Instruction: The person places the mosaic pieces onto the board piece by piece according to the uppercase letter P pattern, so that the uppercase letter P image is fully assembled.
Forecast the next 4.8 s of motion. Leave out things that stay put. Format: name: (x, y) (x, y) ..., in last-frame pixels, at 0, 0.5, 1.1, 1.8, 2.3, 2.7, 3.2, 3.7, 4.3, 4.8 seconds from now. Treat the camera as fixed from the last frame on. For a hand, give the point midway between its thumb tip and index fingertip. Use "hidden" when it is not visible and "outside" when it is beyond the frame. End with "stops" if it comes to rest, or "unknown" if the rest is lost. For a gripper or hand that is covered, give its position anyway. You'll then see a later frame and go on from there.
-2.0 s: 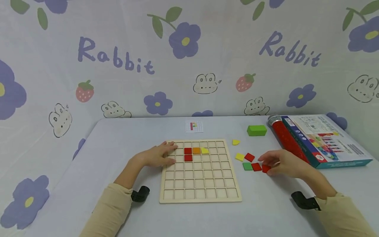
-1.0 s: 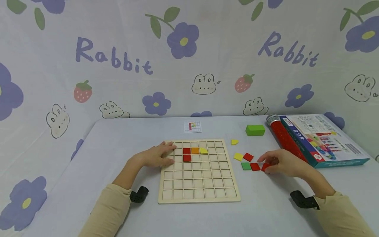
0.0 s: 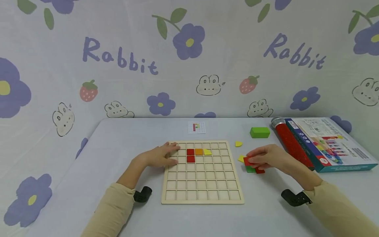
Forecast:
red square tile: (248, 161) (228, 160) (209, 161) (194, 165) (192, 166) stops
right hand: (244, 154) (227, 153) (209, 154) (196, 158) (194, 159) (194, 159) (204, 154) (233, 142) (249, 146) (250, 156)

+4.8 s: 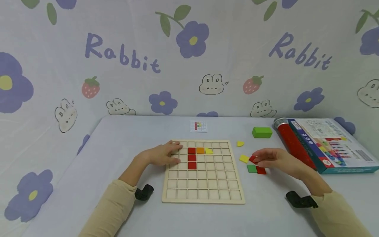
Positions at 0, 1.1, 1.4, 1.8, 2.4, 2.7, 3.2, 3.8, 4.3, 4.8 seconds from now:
red square tile: (261, 170) (262, 168) (263, 166) (264, 159) (257, 156) (247, 158) (228, 163) (206, 168) (197, 172) (193, 173)
right hand: (252, 156) (251, 162) (253, 160) (257, 155) (252, 151) (244, 153) (226, 157) (208, 162) (199, 165) (196, 166)

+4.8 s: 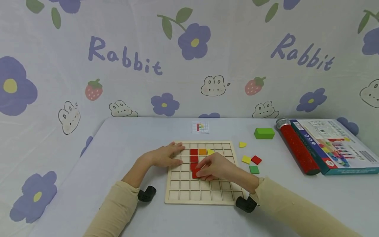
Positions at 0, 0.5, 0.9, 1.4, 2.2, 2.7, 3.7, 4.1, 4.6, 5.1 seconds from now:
red square tile: (256, 160) (256, 160) (256, 160) (256, 160) (256, 160) (256, 160) (261, 159) (258, 157) (240, 164) (222, 172)
right hand: (198, 167) (198, 167) (203, 164) (221, 154) (245, 141) (248, 146) (254, 157) (252, 153) (237, 158) (222, 165)

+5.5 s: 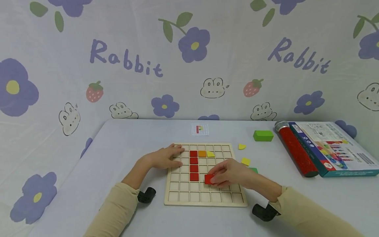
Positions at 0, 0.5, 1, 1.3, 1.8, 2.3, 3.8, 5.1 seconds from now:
red square tile: (209, 179) (198, 185) (195, 186) stops
green square tile: (254, 170) (254, 170) (254, 170) (254, 170) (254, 170) (254, 170) (254, 170) (250, 160)
right hand: (210, 172) (200, 176) (198, 177) (198, 177) (205, 171) (231, 156) (246, 164) (246, 154)

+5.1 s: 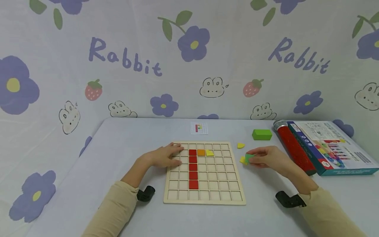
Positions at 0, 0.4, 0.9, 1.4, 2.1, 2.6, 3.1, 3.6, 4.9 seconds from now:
green square tile: (249, 159) (240, 158) (224, 161) (213, 164) (204, 166) stops
right hand: (245, 153) (238, 152) (223, 155) (214, 157) (206, 160) (205, 158) (217, 150) (233, 136) (237, 137)

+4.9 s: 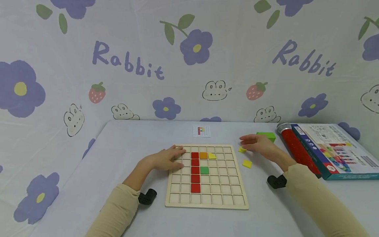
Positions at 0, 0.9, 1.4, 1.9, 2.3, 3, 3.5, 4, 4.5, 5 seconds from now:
yellow quarter-circle tile: (242, 150) (241, 149) (239, 149) (235, 154) (228, 160) (217, 168) (214, 170) stops
right hand: (240, 140) (239, 146) (238, 145) (234, 149) (227, 155) (217, 160) (215, 162) (215, 163) (215, 161) (223, 149)

